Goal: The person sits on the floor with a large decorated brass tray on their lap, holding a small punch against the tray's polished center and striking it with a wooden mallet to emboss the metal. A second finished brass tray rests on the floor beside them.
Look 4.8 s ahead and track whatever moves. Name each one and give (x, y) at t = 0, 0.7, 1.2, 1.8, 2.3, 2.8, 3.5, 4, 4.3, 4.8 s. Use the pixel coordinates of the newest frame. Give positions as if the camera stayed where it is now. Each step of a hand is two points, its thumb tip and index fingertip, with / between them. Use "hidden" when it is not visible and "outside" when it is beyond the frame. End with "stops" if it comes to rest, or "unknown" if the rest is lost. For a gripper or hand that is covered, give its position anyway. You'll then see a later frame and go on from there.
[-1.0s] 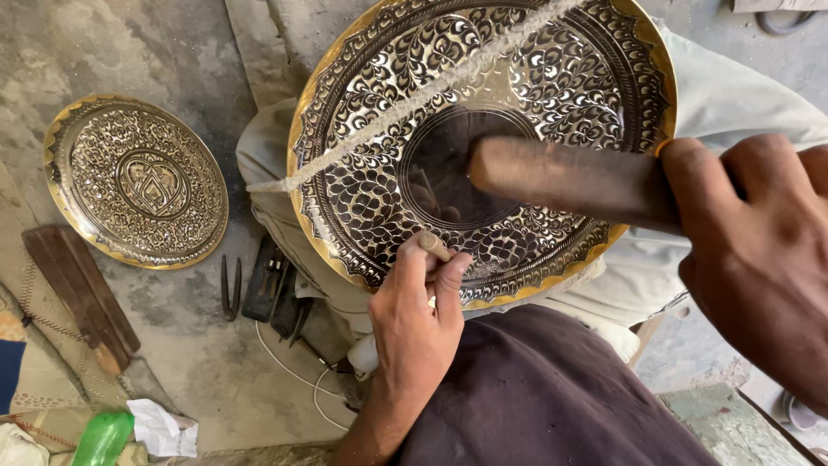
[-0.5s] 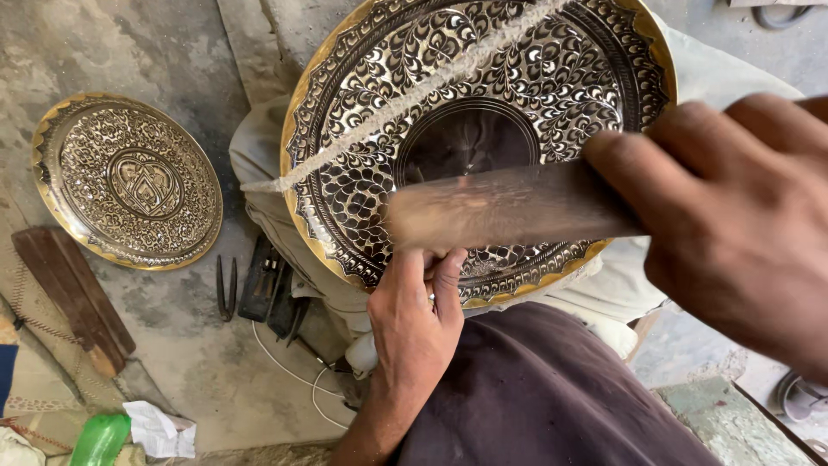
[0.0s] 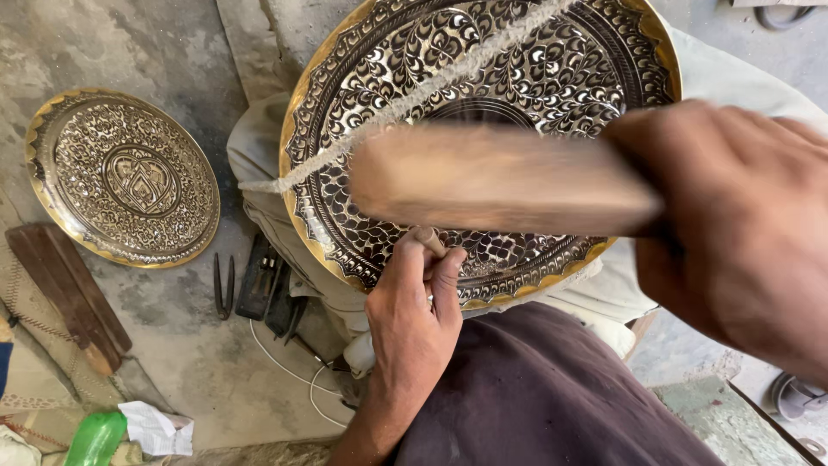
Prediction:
wooden mallet stick: (634, 188) (641, 184) outside (722, 201) (575, 209) (627, 168) (660, 238) (660, 227) (707, 179) (752, 176)
small engraving punch: (435, 247) (436, 252) (288, 271) (327, 285) (295, 281) (300, 260) (311, 213) (470, 139) (489, 141) (493, 149)
left hand: (454, 255)/(437, 251) (457, 246)/(438, 250) (314, 267)/(285, 257) (316, 266)/(321, 261) (298, 251)/(295, 242) (338, 237)/(330, 235) (351, 229)/(309, 195) (482, 166)/(481, 120) (499, 172)/(500, 123) (501, 179)/(502, 130)
right hand: (648, 213)/(615, 141) (659, 194)/(620, 141) outside (632, 188)/(656, 154) (585, 176)/(597, 138) (600, 163)/(611, 124) (642, 218)/(647, 210) (632, 233)/(675, 189) (672, 207)/(733, 134) (711, 211)/(790, 102)

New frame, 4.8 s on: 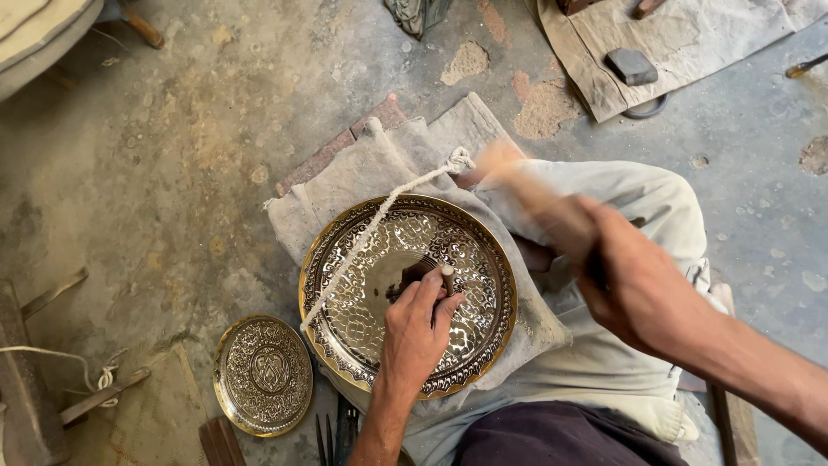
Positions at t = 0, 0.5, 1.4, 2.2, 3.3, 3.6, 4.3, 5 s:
wooden mallet stick: (589, 239) (596, 255) (645, 289) (618, 250) (590, 257) (586, 261) (621, 321) (634, 295)
small engraving punch: (448, 281) (449, 282) (451, 283) (444, 297) (456, 297) (459, 297) (462, 293) (470, 285)
left hand: (462, 297)/(448, 268) (461, 300)/(450, 273) (463, 299)/(453, 271) (459, 313)/(443, 287) (463, 318)/(453, 292) (462, 317)/(453, 291) (464, 314)/(459, 282) (466, 303)/(463, 276)
right hand: (587, 269)/(568, 196) (598, 276)/(569, 214) (614, 294)/(582, 238) (618, 270)/(596, 211) (574, 277)/(579, 234) (580, 273)/(566, 235) (603, 322)/(589, 267) (618, 300)/(599, 256)

